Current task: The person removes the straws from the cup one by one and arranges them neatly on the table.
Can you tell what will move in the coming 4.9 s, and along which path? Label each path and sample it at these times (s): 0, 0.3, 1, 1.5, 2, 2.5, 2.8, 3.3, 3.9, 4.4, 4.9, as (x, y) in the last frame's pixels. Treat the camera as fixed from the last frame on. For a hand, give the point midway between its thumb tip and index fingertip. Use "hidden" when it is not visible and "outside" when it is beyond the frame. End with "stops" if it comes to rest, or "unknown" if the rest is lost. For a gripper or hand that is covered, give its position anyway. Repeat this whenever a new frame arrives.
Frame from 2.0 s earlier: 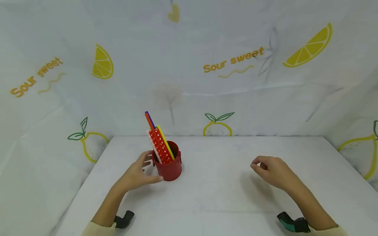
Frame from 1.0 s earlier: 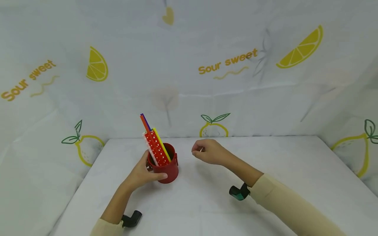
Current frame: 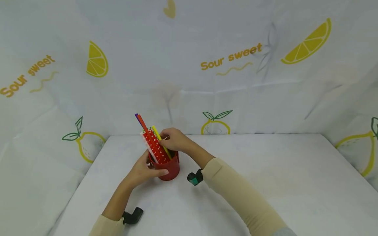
yellow straw: (162, 142) (163, 142) (167, 145) (171, 141) (185, 131) (199, 131) (198, 135) (199, 143) (194, 151) stops
right hand: (162, 142) (164, 143) (169, 148) (173, 143) (188, 126) (202, 125) (202, 129) (202, 137) (196, 149) stops

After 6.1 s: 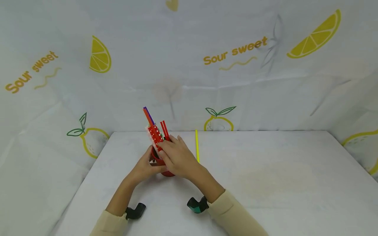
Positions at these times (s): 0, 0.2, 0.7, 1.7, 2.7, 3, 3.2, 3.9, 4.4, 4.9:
pink patterned straw: (154, 144) (152, 145) (150, 150) (160, 150) (165, 149) (162, 149) (165, 146) (169, 138) (171, 134) (177, 127)
right hand: (162, 150) (160, 155) (161, 158) (165, 155) (169, 157) (166, 158) (167, 153) (169, 141) (171, 140) (177, 130)

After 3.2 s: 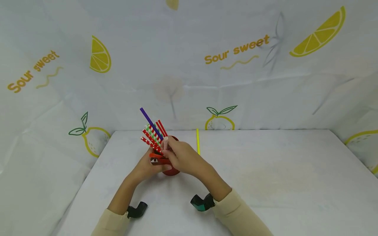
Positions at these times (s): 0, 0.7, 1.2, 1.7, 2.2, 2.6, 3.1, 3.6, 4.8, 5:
pink patterned straw: (165, 146) (170, 138) (172, 134) (178, 127) (189, 125) (196, 126) (202, 133) (205, 138) (206, 147) (206, 148)
right hand: (168, 153) (170, 141) (171, 139) (178, 130) (190, 126) (198, 123) (205, 127) (208, 132) (209, 143) (209, 143)

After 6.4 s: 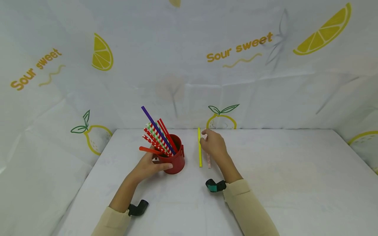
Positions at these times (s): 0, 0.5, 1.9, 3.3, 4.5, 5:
red straw with white hearts: (155, 146) (155, 146) (154, 147) (170, 138) (186, 122) (199, 118)
right hand: (206, 136) (179, 140) (164, 153) (171, 142) (186, 123) (199, 117)

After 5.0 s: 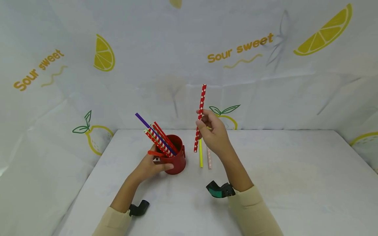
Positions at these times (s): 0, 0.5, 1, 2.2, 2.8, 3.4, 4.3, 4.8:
red straw with white hearts: (200, 118) (207, 120) (212, 123) (220, 135) (219, 142) (218, 145) stops
right hand: (200, 118) (209, 117) (215, 119) (223, 130) (222, 137) (222, 142) stops

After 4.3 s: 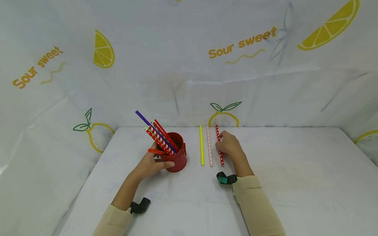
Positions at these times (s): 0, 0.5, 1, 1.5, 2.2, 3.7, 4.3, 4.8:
red straw with white dots: (157, 142) (157, 142) (157, 142) (157, 142) (158, 142) (166, 148) (172, 144) (177, 133)
right hand: (224, 142) (224, 142) (224, 139) (215, 130) (171, 148) (170, 152) (174, 149) (177, 138)

